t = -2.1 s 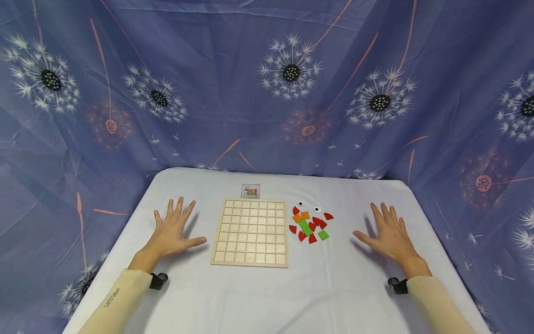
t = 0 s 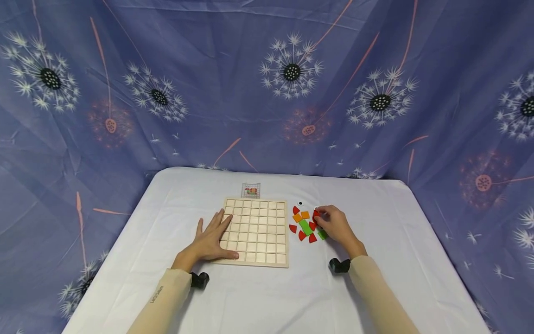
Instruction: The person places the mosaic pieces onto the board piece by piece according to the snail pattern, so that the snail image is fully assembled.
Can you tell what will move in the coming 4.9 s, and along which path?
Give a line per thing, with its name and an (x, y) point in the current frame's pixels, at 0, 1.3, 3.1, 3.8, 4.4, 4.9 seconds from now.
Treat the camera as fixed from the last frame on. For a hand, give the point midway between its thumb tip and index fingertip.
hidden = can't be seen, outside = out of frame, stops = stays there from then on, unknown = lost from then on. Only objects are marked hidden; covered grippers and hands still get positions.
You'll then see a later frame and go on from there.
red quarter-circle mosaic piece: (316, 213) (272, 219) stops
red quarter-circle mosaic piece: (322, 224) (322, 224) hidden (327, 223) (326, 223) (309, 216)
right hand: (316, 216) (270, 221) (323, 218) (326, 224) (327, 225) (308, 219)

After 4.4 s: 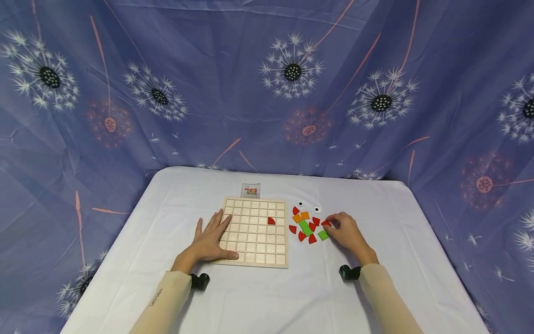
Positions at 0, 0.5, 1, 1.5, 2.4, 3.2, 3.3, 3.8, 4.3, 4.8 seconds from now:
red quarter-circle mosaic piece: (326, 224) (309, 217) (278, 223) (271, 229) stops
right hand: (327, 225) (308, 220) (277, 226) (269, 230) (270, 230) (296, 223) (298, 222) (305, 216) stops

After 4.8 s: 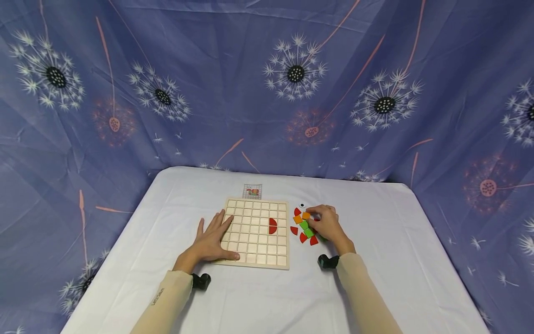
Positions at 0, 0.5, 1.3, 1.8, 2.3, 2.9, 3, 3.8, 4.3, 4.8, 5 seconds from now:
orange square mosaic piece: (306, 216) (290, 217) (267, 220) stops
orange square mosaic piece: (298, 220) (298, 220) (298, 220) (298, 220) (298, 219) (299, 218) (298, 219) (296, 219) (292, 218) (283, 218) (277, 220)
right hand: (307, 217) (289, 219) (266, 222) (262, 222) (273, 217) (296, 217) (296, 218) (295, 220) (291, 219) (281, 219) (276, 221)

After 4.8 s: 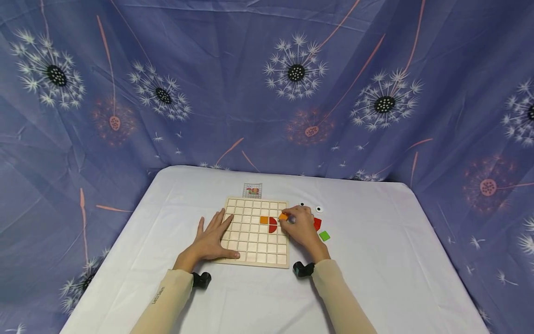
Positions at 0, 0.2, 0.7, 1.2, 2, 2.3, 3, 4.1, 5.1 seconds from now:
orange square mosaic piece: (283, 217) (277, 219) (266, 224) (263, 228) stops
red quarter-circle mosaic piece: (297, 210) (297, 210) (297, 210) (297, 210) (297, 210) (297, 210) (297, 210) (288, 212) (254, 219)
right hand: (281, 218) (276, 220) (264, 226) (261, 228) (263, 229) (275, 226) (299, 216) (286, 213) (252, 221)

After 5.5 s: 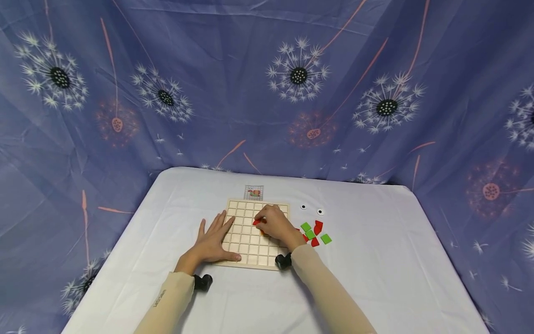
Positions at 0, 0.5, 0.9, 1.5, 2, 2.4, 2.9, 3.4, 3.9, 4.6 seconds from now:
red quarter-circle mosaic piece: (319, 224) (319, 224) (319, 224) (319, 224) (319, 224) (319, 224) (308, 220) (280, 222) (261, 228) (255, 229)
right hand: (254, 224) (262, 219) (292, 219) (323, 224) (321, 227) (320, 227) (308, 224) (280, 225) (259, 229) (254, 232)

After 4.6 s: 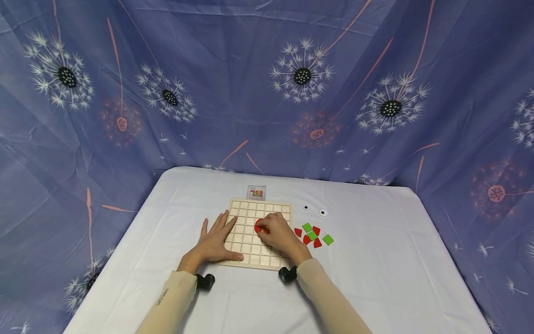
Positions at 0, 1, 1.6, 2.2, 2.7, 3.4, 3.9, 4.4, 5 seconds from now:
red quarter-circle mosaic piece: (298, 232) (298, 232) (298, 232) (299, 231) (298, 235) (295, 234) (282, 238) (276, 240) (275, 241)
right hand: (257, 231) (264, 230) (292, 233) (299, 233) (299, 235) (295, 238) (281, 243) (275, 244) (276, 244)

